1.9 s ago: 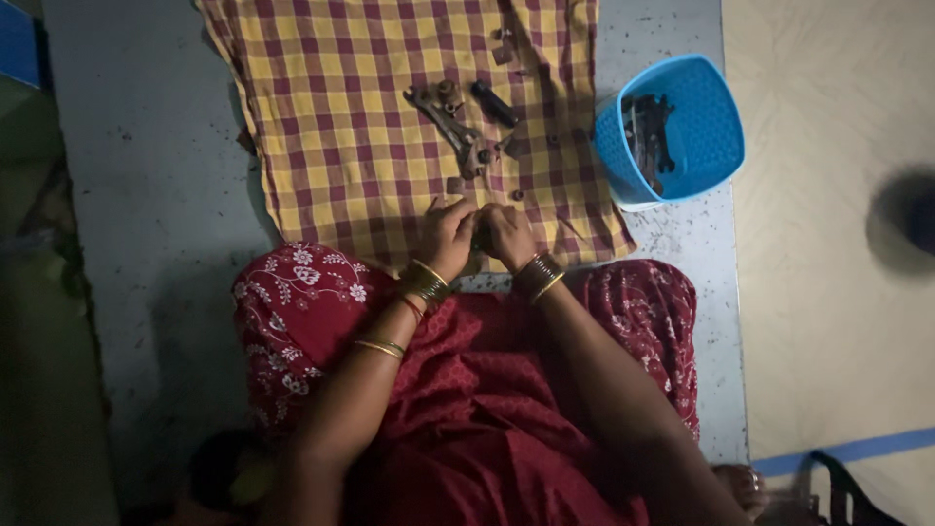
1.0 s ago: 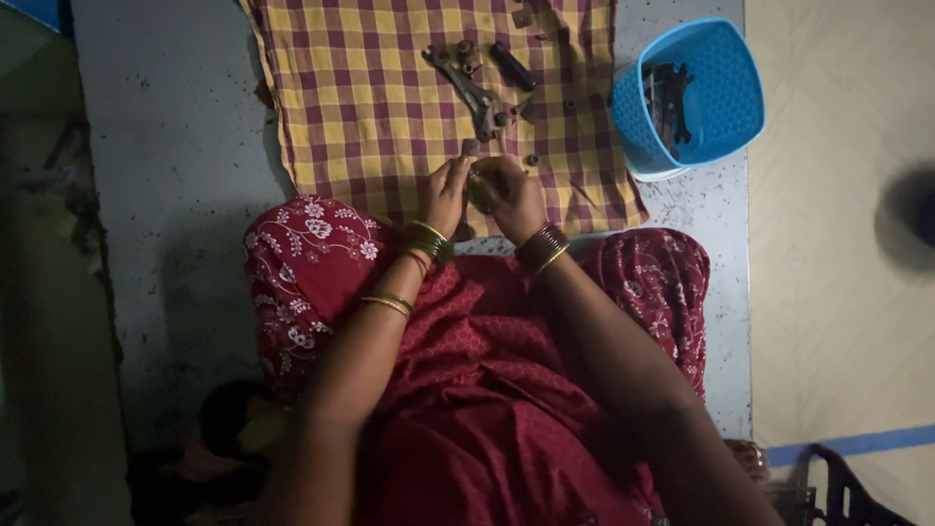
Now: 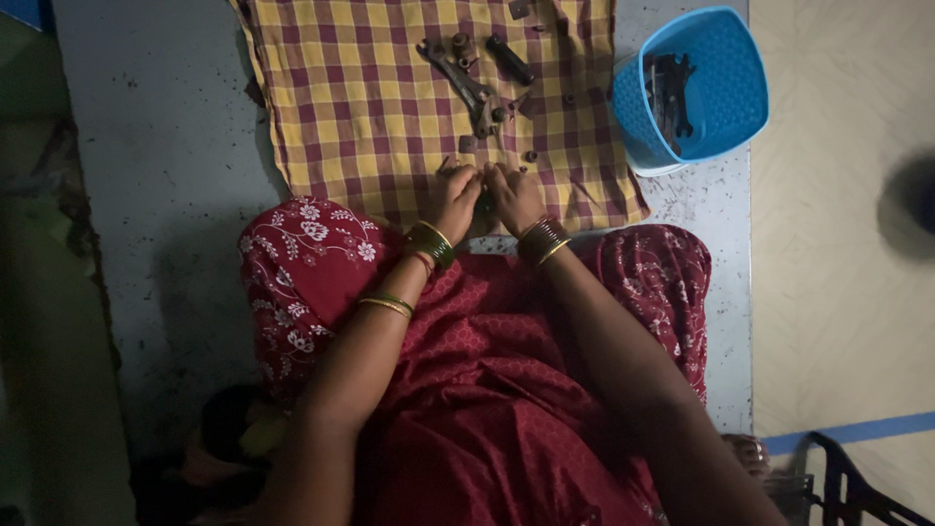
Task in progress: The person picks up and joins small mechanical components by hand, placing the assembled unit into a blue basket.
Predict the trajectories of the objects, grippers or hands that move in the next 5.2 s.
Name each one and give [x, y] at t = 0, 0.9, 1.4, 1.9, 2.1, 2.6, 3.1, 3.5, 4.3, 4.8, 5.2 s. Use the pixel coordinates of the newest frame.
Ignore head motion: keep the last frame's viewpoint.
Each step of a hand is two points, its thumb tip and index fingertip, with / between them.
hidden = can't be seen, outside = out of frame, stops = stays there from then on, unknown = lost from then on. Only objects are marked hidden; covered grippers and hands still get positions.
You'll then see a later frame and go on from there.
green-handled screwdriver: [485, 206] [487, 204] [488, 203] [486, 201] [483, 202] [484, 200] [486, 197] [488, 194] [485, 186] [484, 189] [481, 192]
left hand: [480, 177]/[482, 186] [483, 171]/[470, 190] [477, 168]/[486, 171] [473, 172]/[480, 176] [472, 166]/[481, 178] [474, 165]/[482, 173] [477, 169]/[480, 172] [479, 163]/[480, 160] [474, 147]/[478, 157] [478, 163]/[480, 155] [468, 148]/[478, 159]
right hand: [491, 166]/[487, 176] [484, 191]/[484, 185] [485, 177]/[482, 161] [483, 178]/[486, 170] [484, 180]/[483, 166] [483, 179]/[496, 168] [488, 171]/[488, 177] [493, 157]/[490, 170] [492, 155]/[490, 156] [493, 161]/[482, 173] [485, 163]/[483, 161]

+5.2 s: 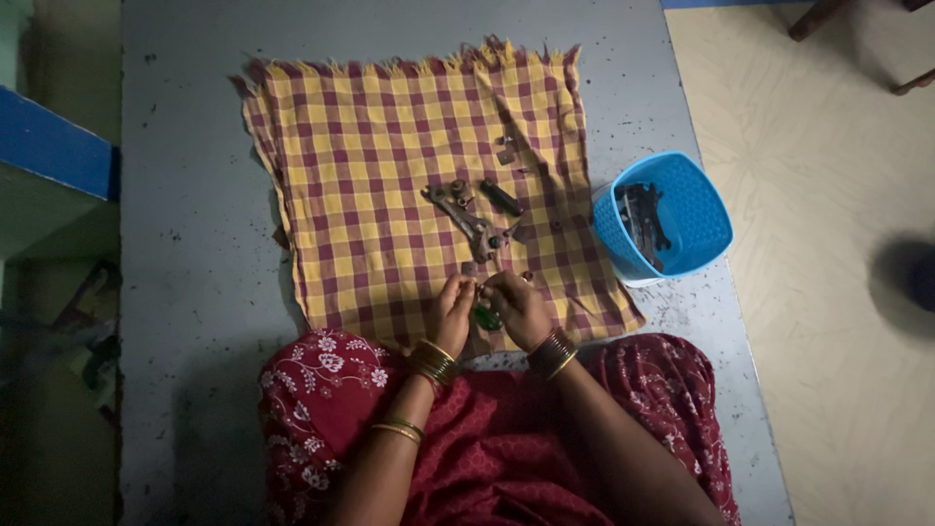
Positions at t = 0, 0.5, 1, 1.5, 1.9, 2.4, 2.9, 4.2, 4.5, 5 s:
green-handled screwdriver: [485, 316] [490, 312] [462, 288] [461, 284] [464, 285] [486, 317] hidden [486, 282] [478, 299] [478, 299]
small metal nut-and-bolt assembly: [481, 286] hidden hidden hidden hidden [485, 285] hidden [530, 252] [648, 220] [651, 223]
left hand: [471, 278]/[480, 285] [478, 283]/[477, 289] [488, 294]/[488, 295] [486, 290]/[488, 286] [479, 276]/[480, 299] [482, 284]/[480, 285] [479, 284]/[482, 283] [505, 276]/[505, 259] [573, 262]/[576, 260] [607, 257]/[610, 241]
right hand: [487, 291]/[485, 288] [490, 300]/[488, 284] [496, 295]/[502, 293] [496, 287]/[494, 290] [493, 306]/[491, 293] [494, 290]/[492, 284] [488, 279]/[491, 283] [536, 246]/[530, 248] [652, 221]/[660, 217] [658, 223]/[663, 212]

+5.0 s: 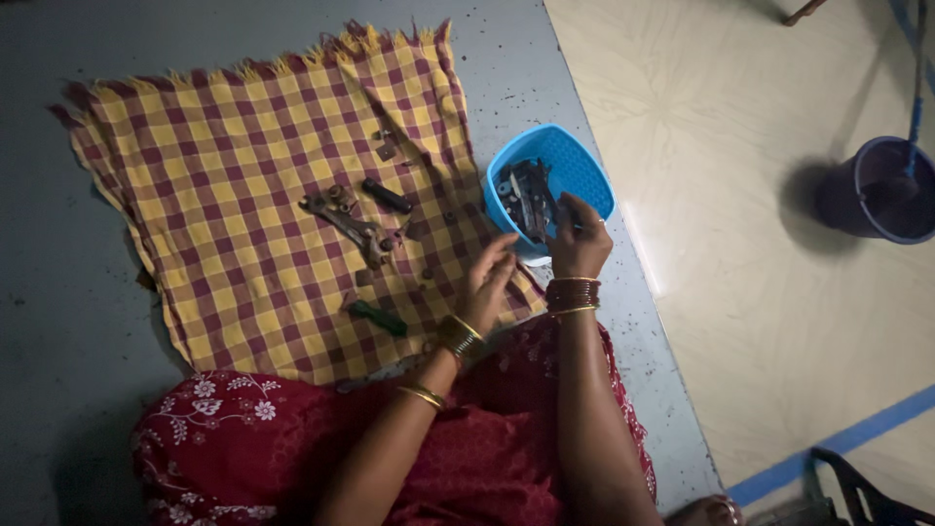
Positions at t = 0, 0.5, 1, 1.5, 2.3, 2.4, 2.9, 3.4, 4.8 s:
green-handled screwdriver: [378, 317] [378, 317] [378, 317] [384, 337] [382, 342] [381, 345] hidden hidden [363, 317]
small dark metal nut: [427, 273] [427, 273] [411, 292] [393, 313] [366, 336] [371, 330] [368, 329] [365, 328] hidden
left hand: [510, 256]/[515, 236] [346, 287]/[359, 278] [349, 311]/[362, 304] [367, 318]/[378, 319] [369, 318]/[382, 318] [367, 320]/[380, 318] [371, 322]/[384, 319] [366, 322]/[381, 323] [383, 325]/[392, 323]
right hand: [564, 208]/[567, 196] [499, 225]/[502, 217] [432, 276]/[421, 264] [401, 311]/[394, 291] [379, 336]/[375, 323] [380, 330]/[377, 322] [384, 324]/[384, 328] [375, 334]/[373, 328] [385, 322]/[394, 322]

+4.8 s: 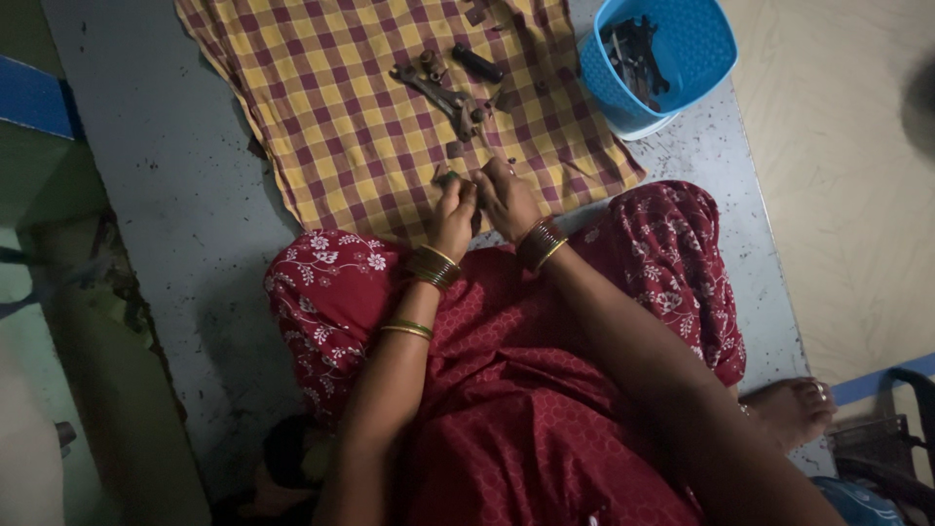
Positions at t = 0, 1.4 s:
right hand: [477, 173]/[484, 177] [472, 185]/[475, 199]

